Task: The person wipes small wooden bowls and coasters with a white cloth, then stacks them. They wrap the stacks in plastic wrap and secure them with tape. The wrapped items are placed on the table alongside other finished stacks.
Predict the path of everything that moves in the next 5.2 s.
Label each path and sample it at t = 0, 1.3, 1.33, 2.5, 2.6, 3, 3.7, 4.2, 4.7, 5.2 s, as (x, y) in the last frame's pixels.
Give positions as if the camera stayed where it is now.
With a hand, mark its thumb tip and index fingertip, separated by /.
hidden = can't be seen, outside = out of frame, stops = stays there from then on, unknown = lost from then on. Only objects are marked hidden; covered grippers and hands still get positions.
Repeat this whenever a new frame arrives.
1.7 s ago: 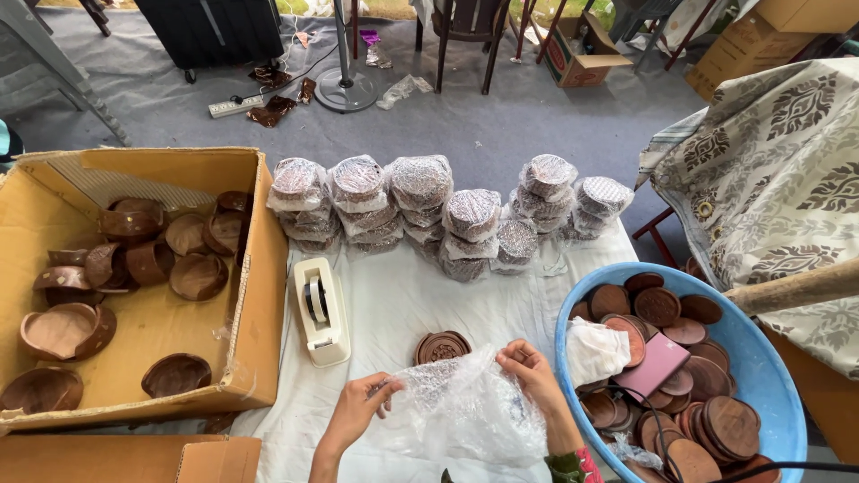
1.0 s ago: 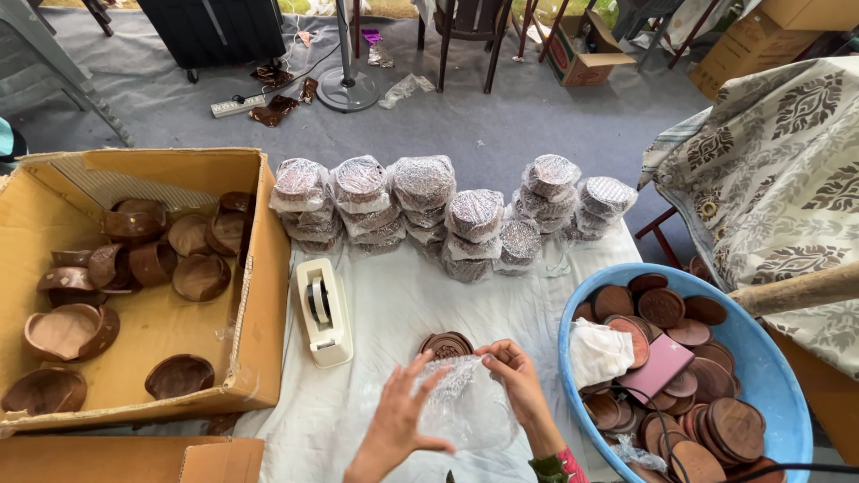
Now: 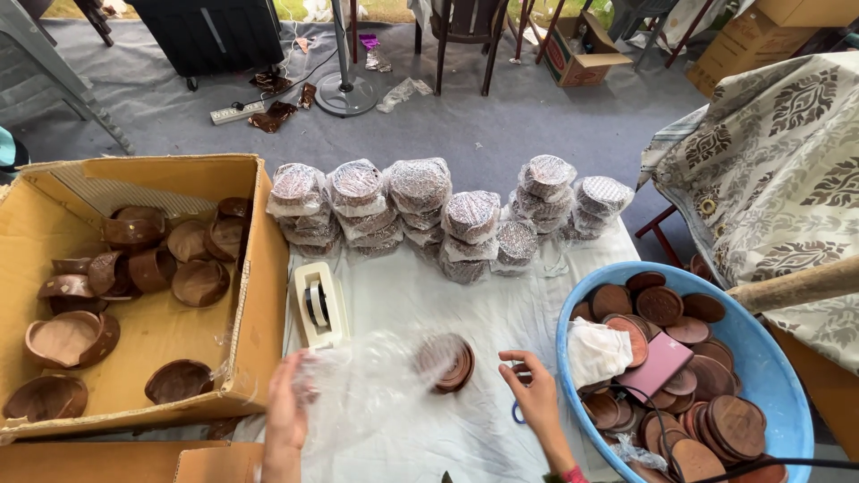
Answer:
clear bubble wrap sheet: (369, 385) (420, 427) (426, 421) (438, 380) (436, 367) (447, 385) (435, 370) (413, 360) (414, 354) (414, 351)
left hand: (305, 360)/(316, 357) (437, 352)/(445, 344) (434, 353)/(440, 340) (389, 330)/(393, 315) (386, 319)/(390, 305) (444, 409)/(439, 420) (429, 377)/(414, 350) (441, 396)/(427, 355) (403, 387)/(396, 356) (440, 408)/(409, 360)
right hand: (498, 371)/(499, 361) (448, 410)/(438, 373) (449, 407)/(441, 378) (472, 385)/(469, 357) (469, 380)/(464, 362) (488, 353)/(475, 348) (473, 413)/(454, 406) (493, 373)/(457, 376) (423, 388)/(455, 337) (442, 392)/(479, 341)

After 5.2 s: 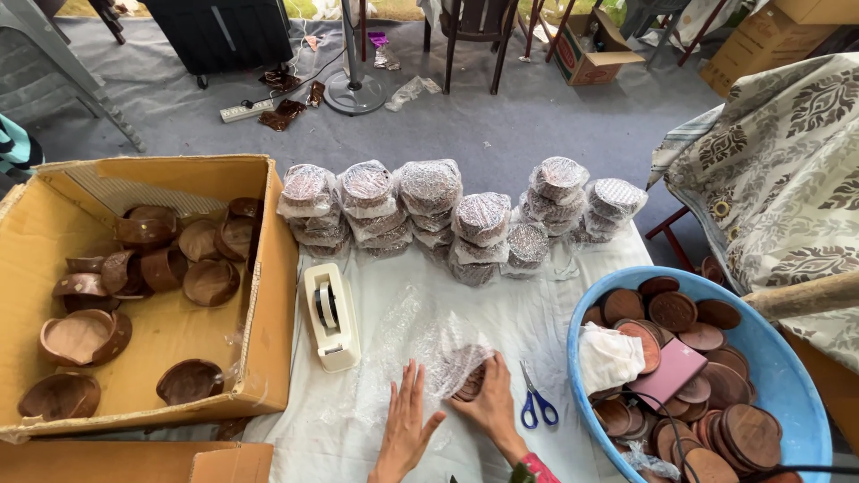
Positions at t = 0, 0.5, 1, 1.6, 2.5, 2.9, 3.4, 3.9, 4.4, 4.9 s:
clear bubble wrap sheet: (423, 356) (425, 364) (432, 376) (432, 370) (425, 371) (432, 379) (441, 374) stops
round wooden coaster set in holder: (466, 373) (499, 380) (473, 357) (474, 356) (463, 371) (474, 366) (445, 382) (446, 376) (457, 367) (456, 367)
left hand: (448, 415)/(418, 366) (486, 413)/(465, 364) (469, 472)/(455, 419) (428, 437)/(415, 395) (429, 423)/(422, 411) (433, 447)/(430, 423) (428, 422)/(431, 393) (438, 405)/(433, 370) (444, 370)/(446, 371) (446, 382)/(415, 367)
right hand: (450, 397)/(488, 346) (479, 411)/(524, 349) (457, 388)/(488, 332) (456, 383)/(493, 331) (452, 405)/(465, 348) (459, 394)/(479, 343) (436, 413)/(446, 360) (483, 369)/(470, 354) (480, 367)/(480, 353) (474, 369)/(487, 353)

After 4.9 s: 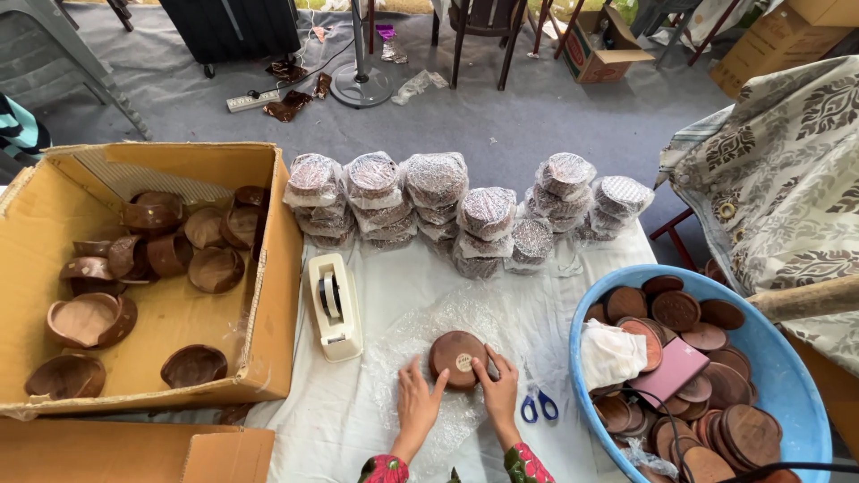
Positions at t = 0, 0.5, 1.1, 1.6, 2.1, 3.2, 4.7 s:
left hand: (447, 374)/(416, 359) (424, 422)/(400, 380) (434, 425)/(438, 408) (412, 377)/(410, 370) (397, 390)/(388, 373) (467, 395)/(459, 359) (448, 340)/(446, 339)
right hand: (476, 362)/(488, 346) (492, 408)/(499, 381) (504, 377)/(504, 369) (505, 346)/(506, 339) (489, 330)/(489, 324) (492, 335)/(497, 318) (439, 402)/(449, 354)

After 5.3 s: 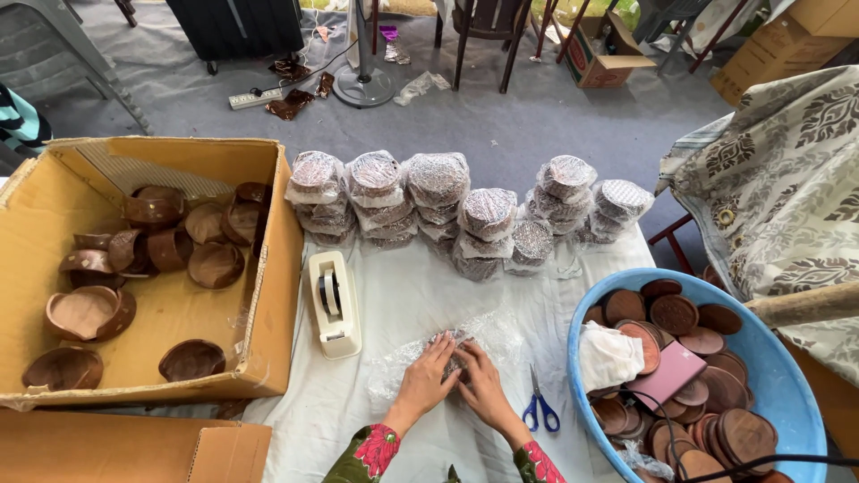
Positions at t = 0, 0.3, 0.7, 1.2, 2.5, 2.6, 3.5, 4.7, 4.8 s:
left hand: (455, 368)/(451, 340) (453, 364)/(453, 341) (451, 361)/(454, 345) (450, 359)/(453, 345) (451, 358)/(453, 342) (450, 358)/(453, 342) (448, 366)/(437, 330) (366, 364)/(372, 369) (359, 365)/(360, 365)
right hand: (456, 382)/(456, 348) (462, 367)/(465, 324) (474, 346)/(467, 335) (493, 352)/(491, 346) (490, 322)/(509, 315) (491, 328)/(511, 321) (460, 376)/(457, 348) (452, 378)/(455, 346) (453, 378)/(455, 346)

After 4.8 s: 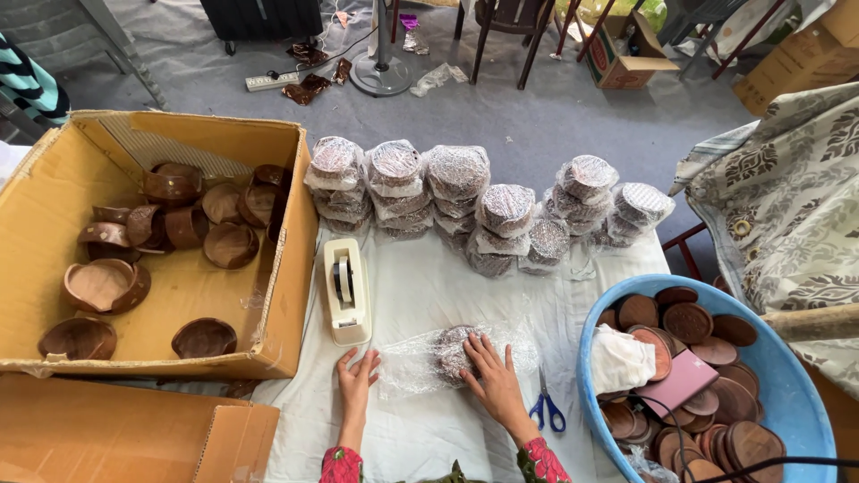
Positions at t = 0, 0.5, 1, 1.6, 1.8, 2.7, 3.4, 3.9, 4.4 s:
strip of clear tape: hidden hidden hidden hidden hidden (346, 303) (346, 304) (349, 320) (351, 330)
left hand: (369, 354)/(370, 353) (384, 357)/(368, 347) (461, 367)/(461, 343) (464, 367)/(465, 341) (468, 372)/(464, 342) stops
right hand: (463, 372)/(467, 341) (463, 373)/(467, 341) (463, 372)/(478, 335) (468, 369)/(479, 336) (474, 361)/(474, 333) (340, 309)/(351, 316) (346, 310)/(348, 319) (349, 326)/(352, 335) (352, 330)/(358, 334)

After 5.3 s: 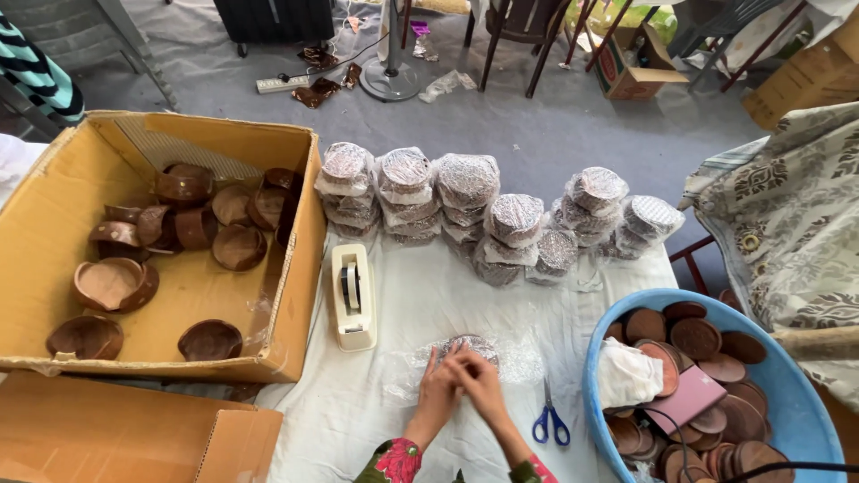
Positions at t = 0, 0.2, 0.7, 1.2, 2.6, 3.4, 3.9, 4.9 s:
strip of clear tape: (450, 357) (470, 357) (470, 359) (470, 362) hidden hidden hidden hidden
left hand: (466, 375)/(468, 351) (470, 377)/(469, 352) (471, 378)/(470, 352) (472, 377)/(470, 352) (470, 378)/(469, 354) (470, 378)/(467, 353) (468, 378)/(467, 354) (362, 405)/(357, 392)
right hand: (448, 364)/(446, 365) (476, 355)/(475, 360) (475, 355)/(481, 361) (474, 357)/(487, 363) (491, 391)/(479, 354) (493, 396)/(474, 360) (491, 402)/(478, 354) (510, 422)/(515, 400)

